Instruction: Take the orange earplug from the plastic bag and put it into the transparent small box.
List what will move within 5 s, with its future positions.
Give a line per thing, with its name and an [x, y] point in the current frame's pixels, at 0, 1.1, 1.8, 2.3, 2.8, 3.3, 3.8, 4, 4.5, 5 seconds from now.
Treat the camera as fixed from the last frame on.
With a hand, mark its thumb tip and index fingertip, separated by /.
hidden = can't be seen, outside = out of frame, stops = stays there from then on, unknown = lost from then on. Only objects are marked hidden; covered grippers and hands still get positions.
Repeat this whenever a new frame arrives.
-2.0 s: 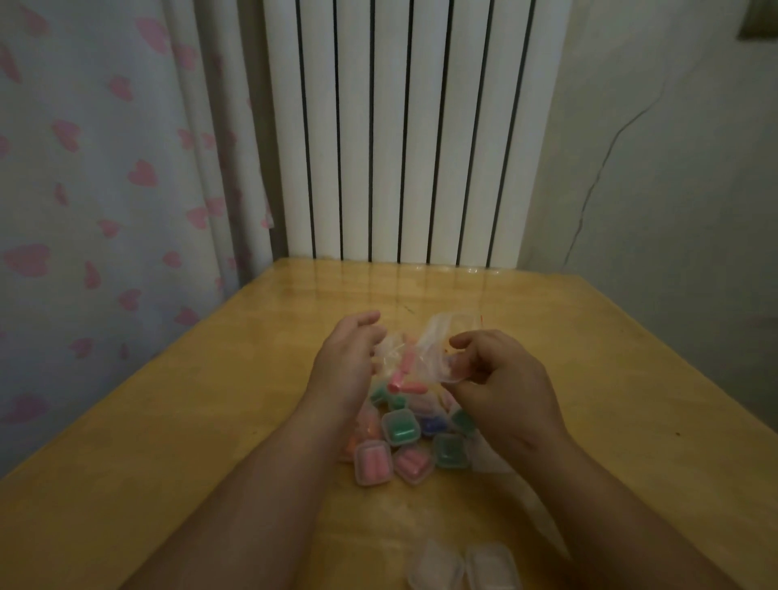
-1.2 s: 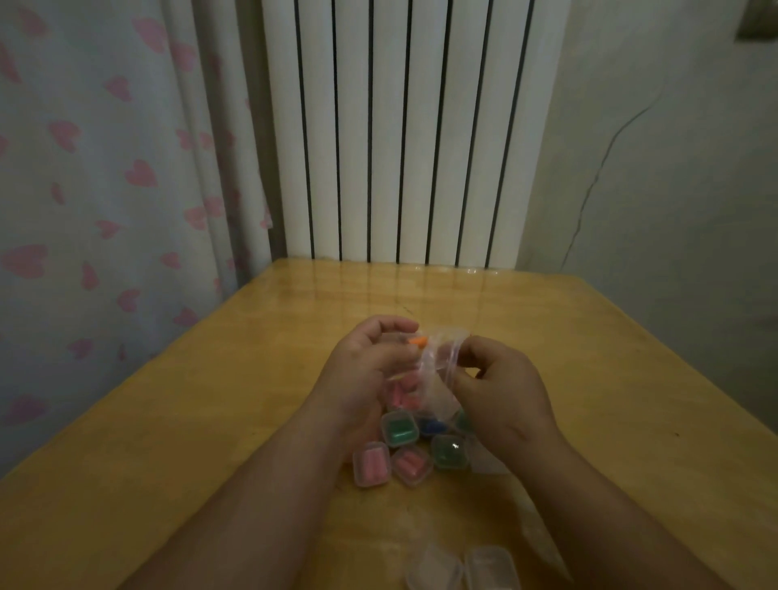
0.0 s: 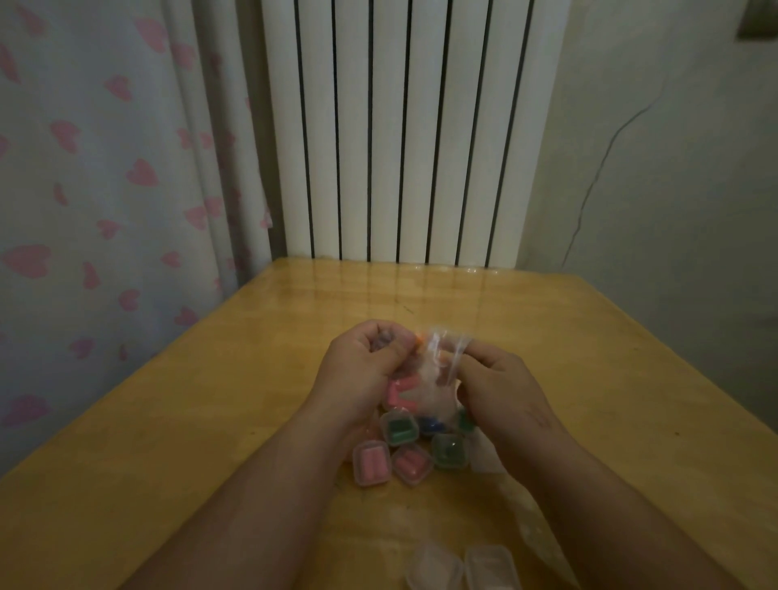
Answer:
clear plastic bag: [429, 369] [430, 367] [434, 358] [403, 339] [358, 347] [348, 347] [332, 348] stops
pair of orange earplugs: [421, 341] [435, 353] [460, 334] [464, 333] [438, 353] [434, 359] [434, 354] [428, 350] [433, 362] [436, 369]
pair of pink earplugs: [402, 391] [405, 395] [409, 382] [374, 360] [345, 364] hidden hidden hidden hidden hidden
left hand: [413, 336]/[415, 341] [416, 350]/[427, 343] [410, 363]/[402, 313] [361, 335]/[361, 323] [331, 350]/[325, 333] [395, 318]/[401, 309] [423, 351]/[423, 344] [418, 347]/[419, 338] [420, 347]/[429, 343] [428, 357]/[428, 356]
right hand: [446, 362]/[425, 369] [426, 350]/[424, 350] [456, 332]/[450, 333] [475, 327]/[471, 327] [445, 348]/[443, 348] [440, 356]/[435, 352] [439, 362]/[446, 336] [450, 362]/[444, 349] [432, 369]/[445, 350] [444, 364]/[438, 358]

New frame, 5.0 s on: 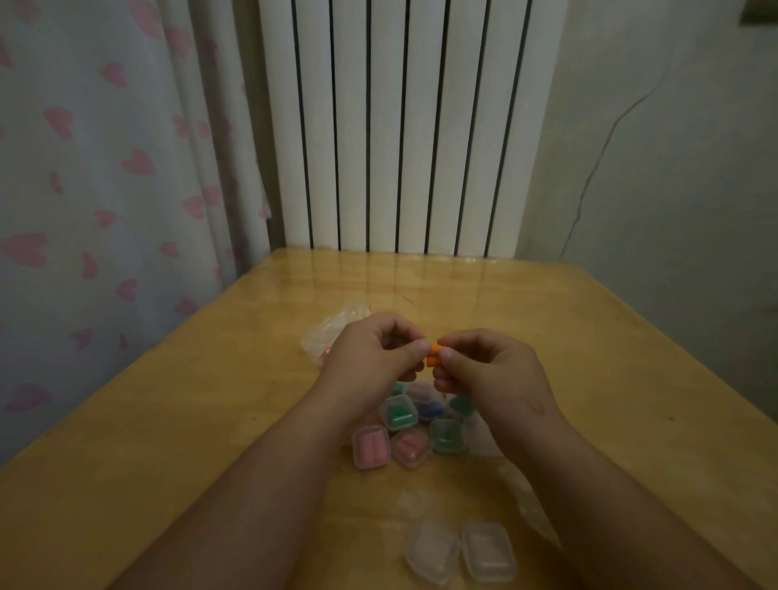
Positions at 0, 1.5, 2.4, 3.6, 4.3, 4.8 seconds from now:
pair of orange earplugs: [434, 355] [467, 346] [448, 373] [455, 369] [440, 366] [454, 359]
small transparent box: [433, 551] [448, 422] [420, 338] [439, 345] [407, 335] [415, 344]
left hand: [427, 344]/[427, 342] [454, 440]/[473, 406] [437, 361]/[419, 330] [446, 350]/[441, 316] [415, 326]/[424, 301] [429, 348]/[440, 321]
right hand: [442, 350]/[436, 344] [476, 334]/[461, 324] [458, 359]/[433, 359] [447, 363]/[431, 364] [445, 344]/[438, 344] [459, 337]/[458, 328]

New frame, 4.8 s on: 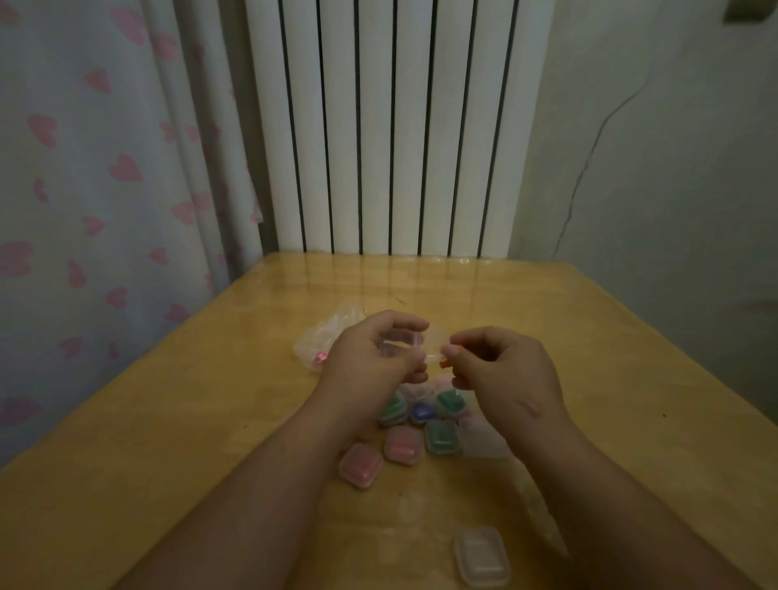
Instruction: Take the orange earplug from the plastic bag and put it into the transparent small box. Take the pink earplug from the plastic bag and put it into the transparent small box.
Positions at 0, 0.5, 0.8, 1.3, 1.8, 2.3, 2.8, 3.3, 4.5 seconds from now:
clear plastic bag: [323, 339] [323, 339] [323, 339] [323, 339] [323, 339] [323, 339] [339, 328] [330, 327] [443, 323]
pair of orange earplugs: [445, 361] [432, 341] [432, 344] [435, 349] [434, 347] [431, 368] [426, 420] stops
pair of pink earplugs: [321, 359] [321, 359] [321, 359] [321, 359] [321, 359] hidden hidden hidden [426, 349]
small transparent box: [406, 347] [405, 346] [403, 347] [407, 345] [432, 347] [433, 369] [426, 420] stops
left hand: [420, 351]/[430, 323] [430, 364]/[430, 321] [431, 365]/[431, 324] [431, 363]/[430, 306] [419, 340]/[435, 320] [386, 326]/[400, 316] [371, 359]/[364, 340] [392, 347]/[369, 341] [397, 315]/[400, 307]
right hand: [450, 339]/[449, 330] [438, 336]/[439, 332] [440, 333]/[437, 327] [437, 334]/[448, 327] [441, 332]/[439, 328] [431, 350]/[431, 350] [417, 379]/[428, 374] [426, 363]/[426, 368] [434, 348]/[453, 350]

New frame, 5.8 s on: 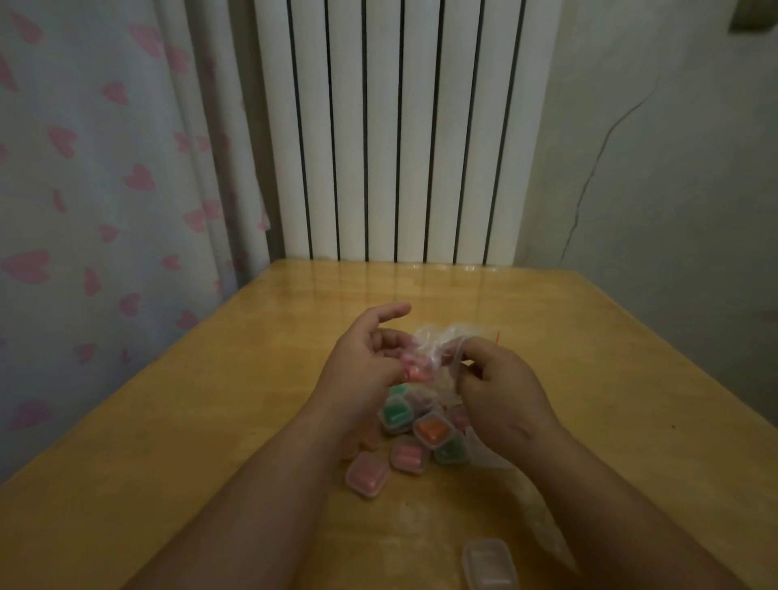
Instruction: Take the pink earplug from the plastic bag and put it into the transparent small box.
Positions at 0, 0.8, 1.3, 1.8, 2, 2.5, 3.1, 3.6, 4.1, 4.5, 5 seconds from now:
clear plastic bag: [439, 354] [435, 358] [436, 356] [432, 357] [434, 351] [436, 357] [369, 339] [350, 350] [336, 352] stops
pair of pink earplugs: [416, 367] [420, 362] [421, 360] [432, 362] [438, 360] [452, 363] [457, 350] [449, 365] [437, 370] [438, 364] [436, 358]
left hand: [410, 375]/[416, 307] [417, 363]/[422, 314] [424, 375]/[428, 313] [423, 371]/[423, 305] [444, 364]/[430, 308] [423, 363]/[428, 306] [353, 334]/[347, 311] [325, 359]/[326, 329] [432, 363]/[448, 340] [434, 355]/[442, 361] [433, 352]/[432, 361]
right hand: [454, 362]/[433, 361] [429, 368]/[435, 366] [434, 370]/[433, 354] [427, 363]/[434, 352] [427, 357]/[432, 346] [431, 364]/[433, 356] [462, 342]/[457, 339] [457, 355]/[448, 356] [441, 359]/[454, 350] [448, 354]/[452, 351] [433, 350]/[439, 353]

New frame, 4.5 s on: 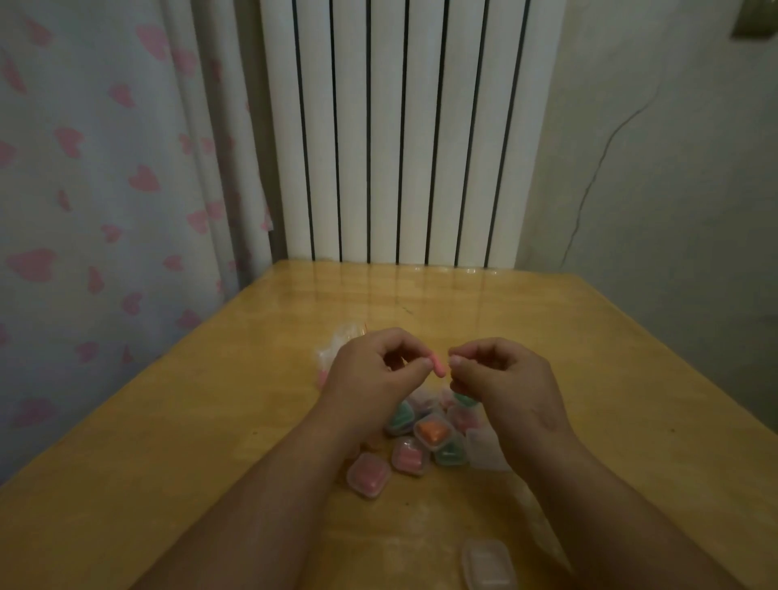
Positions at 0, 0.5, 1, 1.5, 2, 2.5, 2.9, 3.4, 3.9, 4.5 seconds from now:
pair of pink earplugs: [439, 366] [437, 360] [457, 357] [461, 354] [463, 354] [470, 357] [454, 369] [441, 383] [445, 381] [450, 377]
small transparent box: [489, 566] [489, 566] [489, 566] [489, 566] [489, 567] [455, 398] [427, 352] [424, 364] stops
left hand: [435, 357]/[443, 363] [434, 354]/[433, 363] [477, 421]/[475, 419] [500, 524]/[510, 488] [485, 569]/[516, 525] [457, 424]/[466, 390] [429, 373]/[431, 316] [421, 386]/[441, 326] [437, 358]/[446, 337] [432, 376]/[431, 349]
right hand: [449, 356]/[453, 353] [434, 352]/[440, 356] [459, 359]/[458, 355] [462, 347]/[467, 346] [461, 347]/[467, 348] [476, 354]/[471, 347] [463, 361]/[453, 359] [441, 369]/[434, 361] [444, 361]/[444, 355] [453, 363]/[439, 363]

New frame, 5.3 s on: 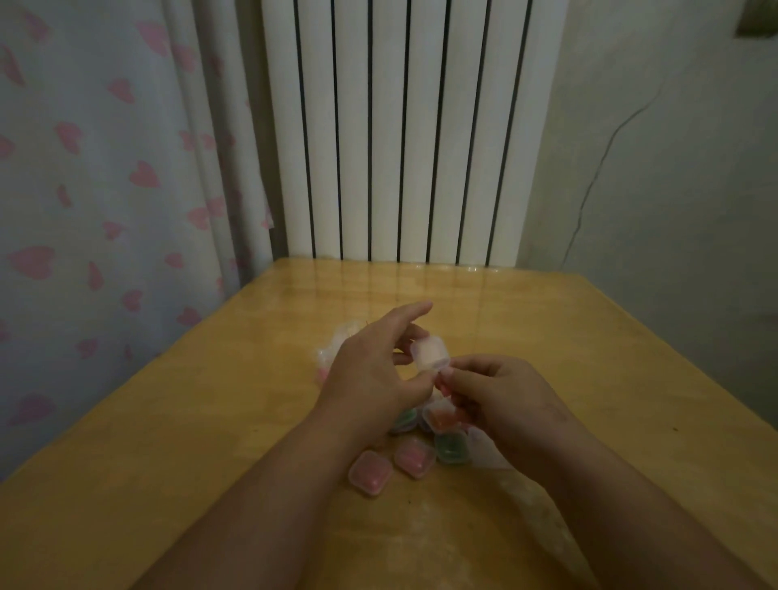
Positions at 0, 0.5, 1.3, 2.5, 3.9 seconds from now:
pair of pink earplugs: [444, 387] [453, 395] [440, 355] [440, 362] [432, 393]
small transparent box: [429, 354] [407, 341] [410, 353] [415, 357] [433, 393]
left hand: [444, 369]/[433, 296] [400, 325]/[426, 295] [438, 372]/[436, 335] [443, 381]/[441, 339] [388, 342]/[402, 325]
right hand: [440, 374]/[428, 378] [446, 381]/[435, 378] [444, 348]/[450, 340] [443, 350]/[467, 340] [420, 378]/[421, 380]

